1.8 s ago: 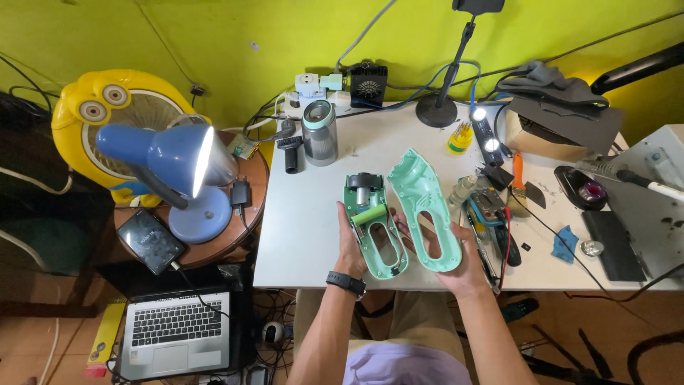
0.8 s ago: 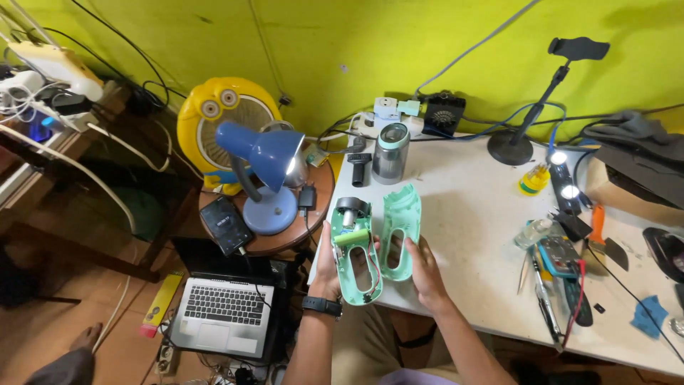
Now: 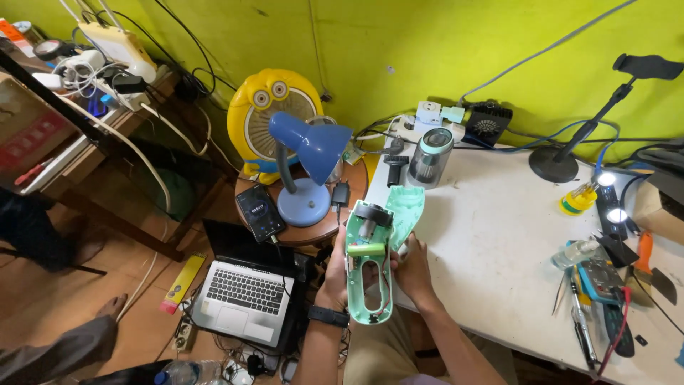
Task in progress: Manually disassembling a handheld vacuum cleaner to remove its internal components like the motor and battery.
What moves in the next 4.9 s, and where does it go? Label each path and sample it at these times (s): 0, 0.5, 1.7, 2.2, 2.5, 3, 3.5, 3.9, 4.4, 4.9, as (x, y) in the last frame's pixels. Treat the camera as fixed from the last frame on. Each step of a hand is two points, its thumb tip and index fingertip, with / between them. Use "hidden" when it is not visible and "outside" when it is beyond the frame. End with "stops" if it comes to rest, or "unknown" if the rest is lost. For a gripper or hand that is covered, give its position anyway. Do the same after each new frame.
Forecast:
mint green vacuum cover shell: (404, 215) (396, 228) stops
mint green vacuum body shell: (369, 265) (451, 266) (482, 266) (481, 266) (483, 267) (484, 268) (484, 268) (491, 272) (492, 274) (503, 269)
motor with black fan: (371, 219) (459, 223) (496, 229) (495, 229) (497, 229) (498, 232) (509, 235) (529, 233) (534, 234) (548, 245)
green battery pack: (367, 249) (451, 254) (485, 256) (485, 257) (488, 259) (490, 259) (489, 259) (501, 266) (502, 272) (517, 278)
left hand: (344, 224)/(389, 241) (425, 224)/(466, 247) (470, 241)/(471, 238) (470, 243)/(471, 238) (481, 243)/(475, 230) (489, 252)/(478, 230) (487, 251)/(476, 229) (506, 259)/(493, 234) (507, 267)/(493, 236) (500, 266)/(489, 243)
right hand: (387, 253)/(403, 245) (496, 253)/(463, 241) (504, 257)/(497, 245) (505, 259)/(502, 245) (514, 256)/(535, 241) (504, 239)/(515, 225) (515, 244)/(526, 231) (534, 239)/(550, 224) (541, 239)/(554, 225) (572, 250)/(577, 238)

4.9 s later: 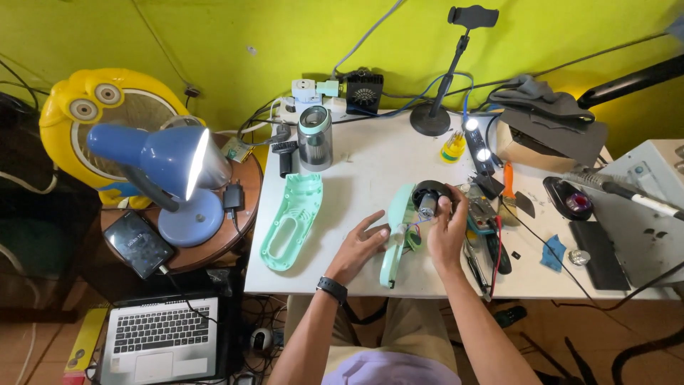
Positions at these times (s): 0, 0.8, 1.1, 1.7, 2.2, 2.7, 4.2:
mint green vacuum body shell: (397, 233) (385, 231) (383, 227) (372, 234) (373, 227) (376, 227) (381, 228)
motor with black fan: (430, 200) (415, 210) (407, 205) (376, 201) (401, 199) (413, 202) (405, 220)
green battery pack: (411, 237) (403, 240) (393, 241) (377, 239) (384, 238) (389, 238) (385, 248)
left hand: (390, 232)/(382, 211) (380, 236)/(372, 210) (366, 235)/(369, 214) (361, 233)/(358, 216) (360, 226)/(361, 210) (357, 221)/(350, 206) (369, 225)/(372, 220)
right hand: (447, 199)/(450, 187) (435, 207)/(433, 201) (420, 204)/(424, 194) (379, 196)/(383, 182) (408, 196)/(415, 184) (421, 204)/(429, 193) (398, 225)/(412, 207)

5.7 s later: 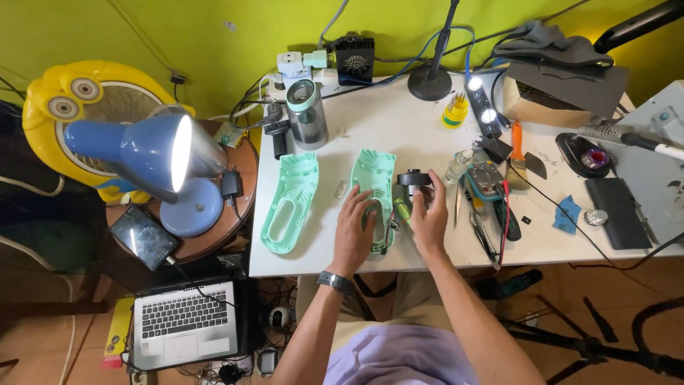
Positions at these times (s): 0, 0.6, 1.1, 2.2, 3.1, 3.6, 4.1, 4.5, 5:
mint green vacuum body shell: (372, 198) (356, 192) (345, 179) stops
motor with black fan: (414, 183) (427, 189) stops
green battery pack: (403, 211) (396, 211) (400, 217) (390, 214) (391, 205) (392, 209) (392, 214) (390, 210) (389, 216)
left hand: (375, 211)/(378, 202) (356, 202)/(360, 193) (389, 222)/(386, 209) (387, 215)/(384, 204) (388, 215)/(381, 197) (399, 225)/(383, 196) (400, 230)/(384, 198) (394, 225)/(381, 195) (380, 229)/(382, 197)
right hand: (420, 194)/(435, 172) (395, 221)/(388, 212) (397, 230)/(407, 208) (386, 226)/(385, 203) (401, 217)/(399, 207) (403, 218)/(402, 214) (406, 222)/(406, 220) (403, 221)/(400, 217) (402, 216)/(402, 204)

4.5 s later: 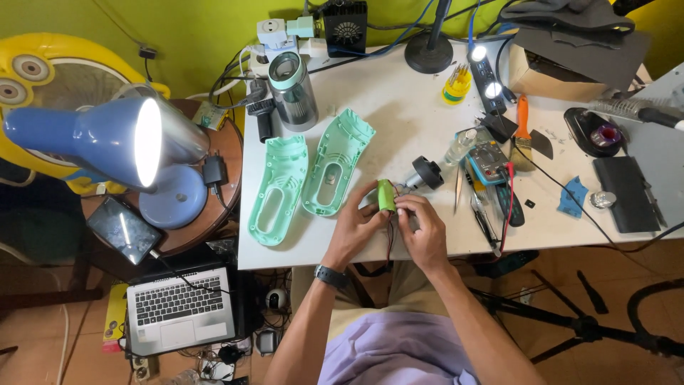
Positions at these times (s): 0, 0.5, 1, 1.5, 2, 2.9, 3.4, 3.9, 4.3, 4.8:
green battery pack: (386, 196) (384, 203) (385, 206) (385, 208) stops
left hand: (390, 212)/(376, 180) (375, 216)/(377, 181) (377, 220)/(386, 184) (385, 218)/(392, 193) (390, 219)/(397, 195) (388, 220)/(398, 198) (389, 220)/(399, 198) (389, 216)/(398, 195) (389, 217)/(399, 196) (384, 214)/(389, 190)

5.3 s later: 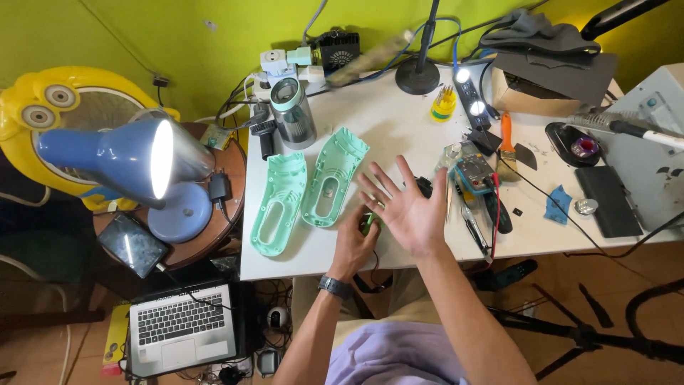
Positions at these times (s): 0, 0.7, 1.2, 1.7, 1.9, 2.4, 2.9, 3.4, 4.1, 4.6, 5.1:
green battery pack: (368, 224) (376, 222) (371, 220) (368, 218) (368, 219) (367, 216) (378, 202) (378, 209) stops
metal utility knife: (370, 58) (370, 58) (370, 58) (428, 90) (423, 105) (395, 180) (428, 216) (415, 212) (386, 214) (379, 204) (383, 203)
left hand: (378, 219)/(375, 202) (376, 223)/(382, 203) (373, 215)/(368, 206) (369, 213)/(365, 207) (368, 210)/(364, 205) (365, 210)/(361, 195) (375, 198)/(373, 180) (371, 200)/(373, 189) (368, 202)/(373, 186) stops
right hand: (444, 166)/(397, 156) (402, 204)/(399, 226) (393, 118)/(388, 111) (413, 117)/(415, 105) (414, 125)/(411, 115) (416, 201)/(409, 179) (424, 224)/(407, 210) (420, 221)/(405, 213) (404, 225)/(401, 217) (391, 211)/(387, 198) (397, 209)/(387, 198)

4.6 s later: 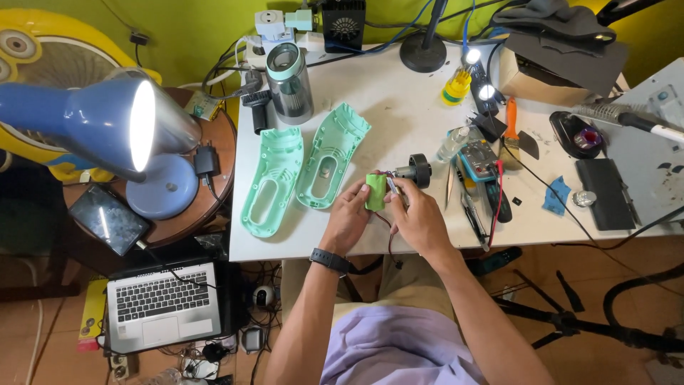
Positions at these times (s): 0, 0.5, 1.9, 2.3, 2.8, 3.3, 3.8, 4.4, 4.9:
metal utility knife: (397, 192) (397, 192) (396, 189) (396, 191) (386, 194) (382, 205) (384, 228) (384, 231) (388, 245)
left hand: (368, 186)/(376, 173) (366, 185)/(376, 172) (383, 193)/(381, 175) (380, 191)/(381, 175) (372, 183)/(373, 169) (365, 179)/(367, 168) stops
right hand: (395, 197)/(390, 184) (399, 195)/(390, 183) (396, 191)/(393, 204) (397, 193)/(387, 192) (385, 190)/(386, 179) (379, 186)/(382, 176) (376, 190)/(378, 180) (375, 194)/(377, 185) (372, 207)/(373, 197)

